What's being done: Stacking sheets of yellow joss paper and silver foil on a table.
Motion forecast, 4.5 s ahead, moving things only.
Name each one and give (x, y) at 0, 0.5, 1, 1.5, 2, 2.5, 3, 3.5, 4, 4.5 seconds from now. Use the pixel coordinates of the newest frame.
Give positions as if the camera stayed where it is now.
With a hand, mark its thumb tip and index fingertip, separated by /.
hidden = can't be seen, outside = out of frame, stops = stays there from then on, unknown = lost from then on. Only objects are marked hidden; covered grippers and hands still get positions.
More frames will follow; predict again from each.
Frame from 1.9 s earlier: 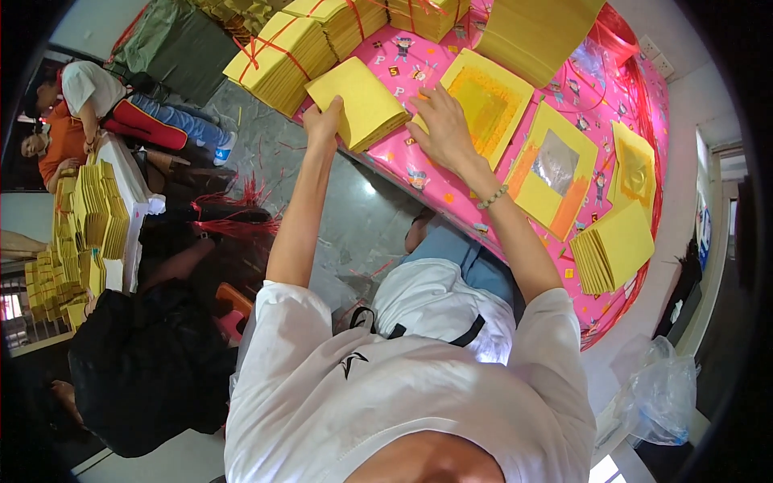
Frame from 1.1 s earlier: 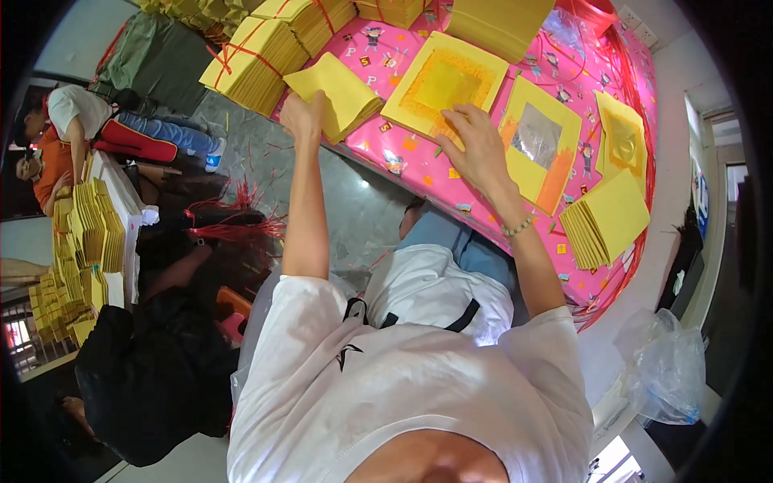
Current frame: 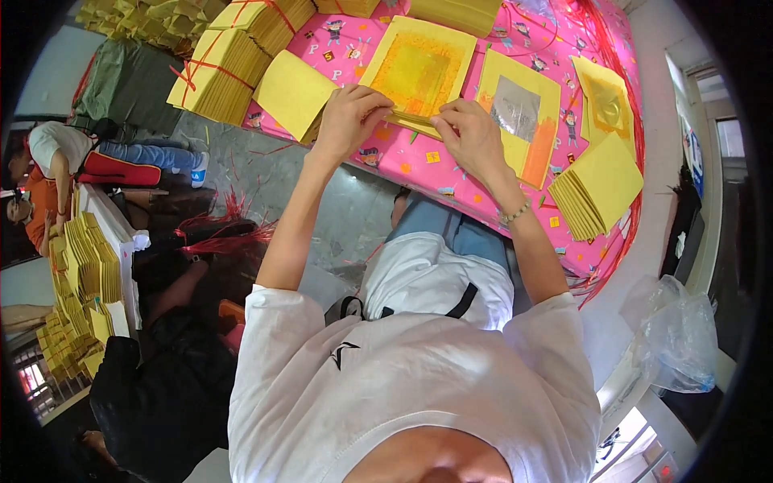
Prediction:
yellow gold-foil joss paper batch: (418, 71) (416, 71) (417, 72) (420, 66) (431, 47) (437, 73) (451, 93) (445, 107) (449, 108) (458, 92)
left hand: (386, 113)/(385, 105) (386, 111)/(386, 106) (386, 111)/(386, 107) (399, 118)/(394, 100) (385, 85)/(394, 68) (409, 100)/(420, 89) (429, 95)/(426, 70) (428, 84)/(436, 81) (442, 89)/(443, 82) (442, 87)/(441, 65)
right hand: (439, 120)/(443, 121) (439, 120)/(444, 122) (438, 120)/(444, 123) (438, 112)/(445, 113) (448, 101)/(484, 72) (433, 115)/(452, 66) (447, 116)/(456, 82) (456, 114)/(453, 93) (458, 116)/(454, 93) (453, 111)/(468, 75)

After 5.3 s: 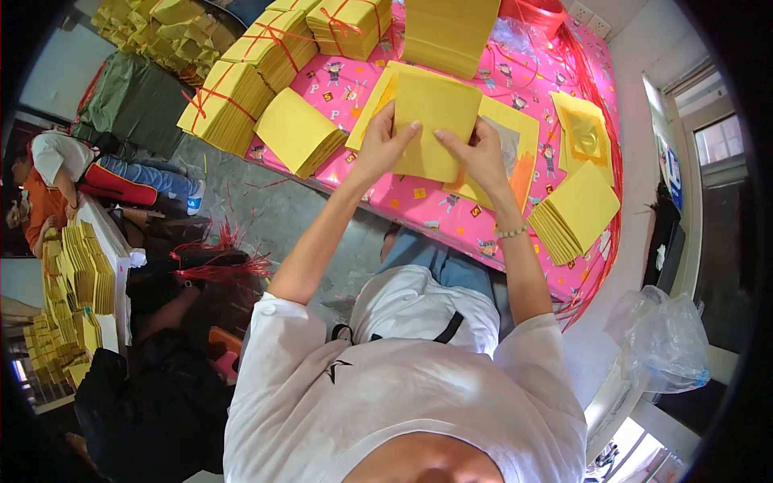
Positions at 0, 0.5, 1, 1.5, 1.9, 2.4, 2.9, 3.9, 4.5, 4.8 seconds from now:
yellow gold-foil joss paper batch: (434, 124) (438, 142) (445, 144) (440, 171) (425, 170) (415, 163) (402, 150) (369, 191) (289, 116) (295, 124)
left hand: (419, 123)/(418, 103) (430, 125)/(430, 118) (433, 131)/(431, 112) (427, 157)/(426, 134) (411, 155)/(409, 133) (402, 149)/(399, 124) (387, 146)/(380, 120) (349, 182)/(344, 157) (270, 116)/(271, 111) (277, 125)/(276, 122)
right hand: (438, 135)/(444, 117) (448, 134)/(446, 121) (457, 137)/(453, 124) (476, 134)/(464, 133) (454, 161)/(445, 165) (438, 182)/(432, 177) (438, 198)/(432, 195) (398, 192)/(397, 197) (424, 164)/(426, 154) (424, 170)/(426, 157)

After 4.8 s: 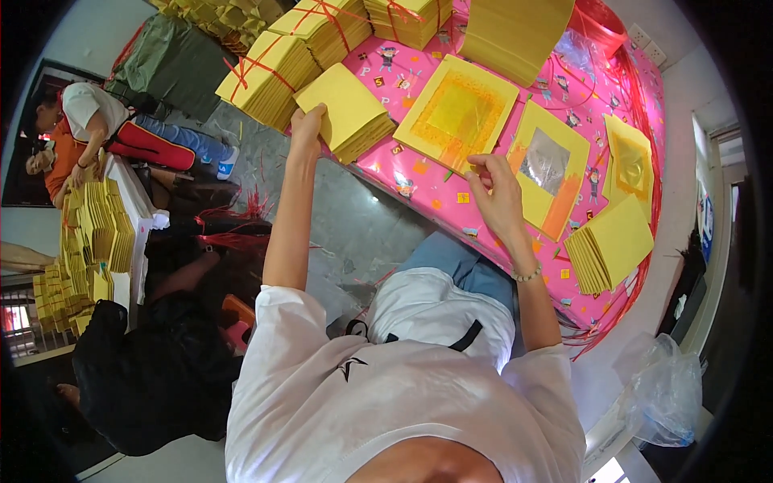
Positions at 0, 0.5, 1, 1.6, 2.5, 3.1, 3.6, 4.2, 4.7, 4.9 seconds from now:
yellow gold-foil joss paper batch: (457, 111) (457, 111) (457, 111) (462, 113) (463, 115) (470, 110) (486, 118) (487, 133) (486, 143) (486, 144)
left hand: (322, 103)/(321, 100) (322, 105)/(314, 102) (326, 109)/(294, 100) (417, 143)/(419, 129) (428, 153)/(429, 144) (441, 154)/(443, 140) (432, 129)/(435, 123) (445, 113)/(443, 94) (460, 107)/(470, 118) (463, 110)/(472, 119)
right hand: (471, 174)/(475, 161) (468, 175)/(473, 161) (468, 181)/(474, 164) (471, 165)/(476, 167) (470, 161)/(476, 163) (472, 153)/(477, 151) (474, 148)/(515, 109) (475, 153)/(486, 124) (499, 141)/(491, 132) (502, 141)/(493, 132)

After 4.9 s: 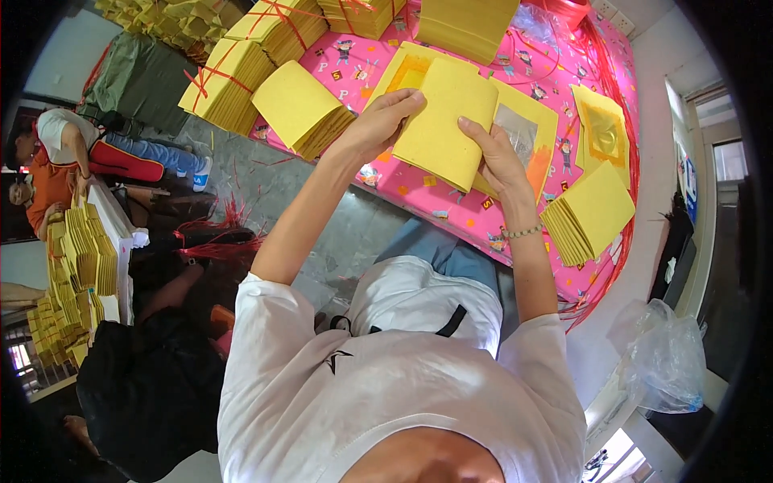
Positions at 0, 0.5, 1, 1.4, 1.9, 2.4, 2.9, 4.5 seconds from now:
yellow gold-foil joss paper batch: (444, 123) (446, 123) (455, 128) (456, 133) (447, 138) (434, 143) (428, 138) (416, 156)
left hand: (421, 93)/(431, 101) (421, 96)/(431, 100) (435, 123)/(434, 103) (438, 127)/(437, 107) (433, 121)/(432, 98) (423, 123)/(424, 103) (415, 118)/(415, 96) (397, 143)/(394, 122)
right hand: (463, 120)/(455, 112) (461, 122)/(453, 112) (456, 145)/(460, 119) (467, 134)/(461, 124) (474, 118)/(465, 113) (475, 117)/(462, 124) (453, 138)/(445, 146) (451, 128)/(446, 141)

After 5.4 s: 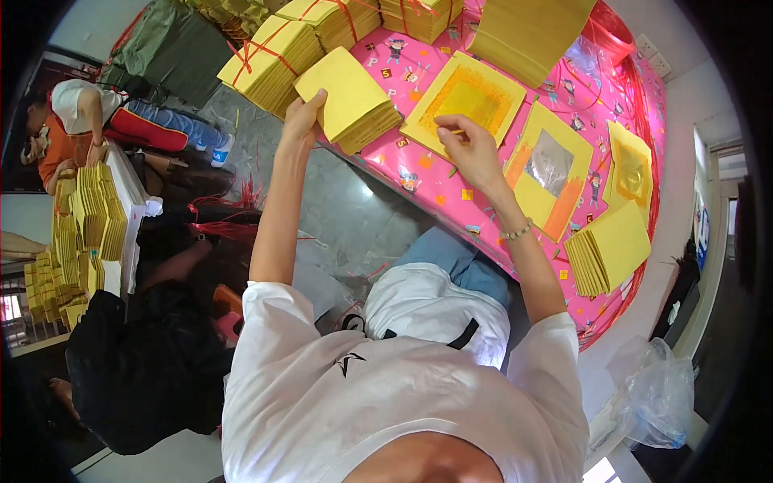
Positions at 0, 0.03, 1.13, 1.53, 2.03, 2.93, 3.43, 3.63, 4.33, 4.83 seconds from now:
yellow gold-foil joss paper batch: (342, 93) (341, 93) (352, 97) (349, 95) (359, 92) stops
yellow gold-foil joss paper batch: (467, 101) (467, 101) (467, 101) (467, 101) (467, 101) (477, 113) (480, 110) (483, 105) (503, 121) (497, 139)
left hand: (324, 88)/(325, 83) (325, 90)/(326, 85) (341, 94)/(312, 91) (329, 94)/(297, 82) (423, 134)/(429, 118) (438, 147)/(439, 143) (440, 150)/(442, 140) (443, 141)/(454, 129) (461, 131)/(472, 117) (472, 116)/(474, 106)
right hand: (444, 134)/(440, 125) (440, 129)/(436, 120) (412, 119)/(397, 98) (474, 155)/(477, 138) (475, 171)/(482, 164) (478, 159)/(482, 160) (479, 155)/(484, 155) (481, 147)/(486, 143) (480, 155)/(499, 113) (495, 149)/(491, 135)

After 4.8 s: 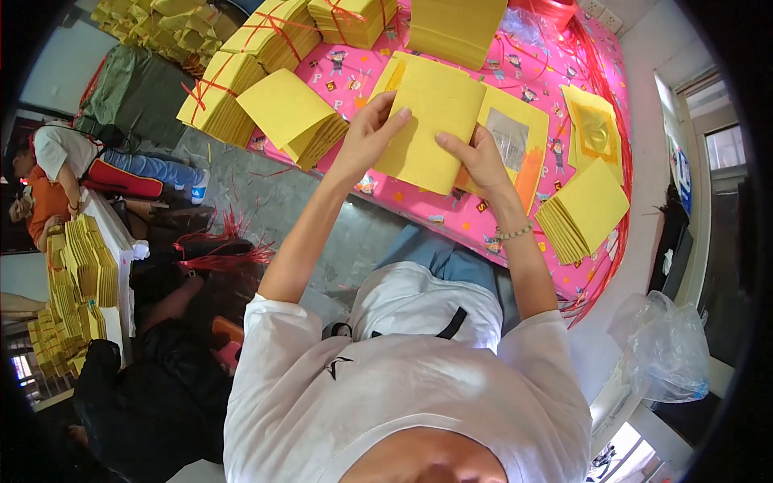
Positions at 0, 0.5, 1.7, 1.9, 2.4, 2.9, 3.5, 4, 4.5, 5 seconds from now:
yellow gold-foil joss paper batch: (429, 124) (433, 128) (440, 138) (440, 137) (435, 153) (422, 140) (416, 132) (407, 116) (416, 159) (412, 166)
left hand: (408, 109)/(411, 99) (407, 103)/(417, 106) (415, 128)/(414, 113) (414, 128)/(412, 113) (412, 133)/(416, 119) (405, 118)/(411, 109) (398, 113)/(401, 102) (384, 103)/(386, 88) (395, 143)/(394, 124) (389, 148)/(389, 130)
right hand: (439, 136)/(435, 123) (450, 132)/(442, 120) (447, 144)/(443, 128) (452, 134)/(444, 129) (475, 116)/(463, 119) (451, 124)/(443, 134) (436, 145)/(430, 156) (436, 159)/(430, 166) (455, 132)/(446, 139) (447, 152)/(444, 160)

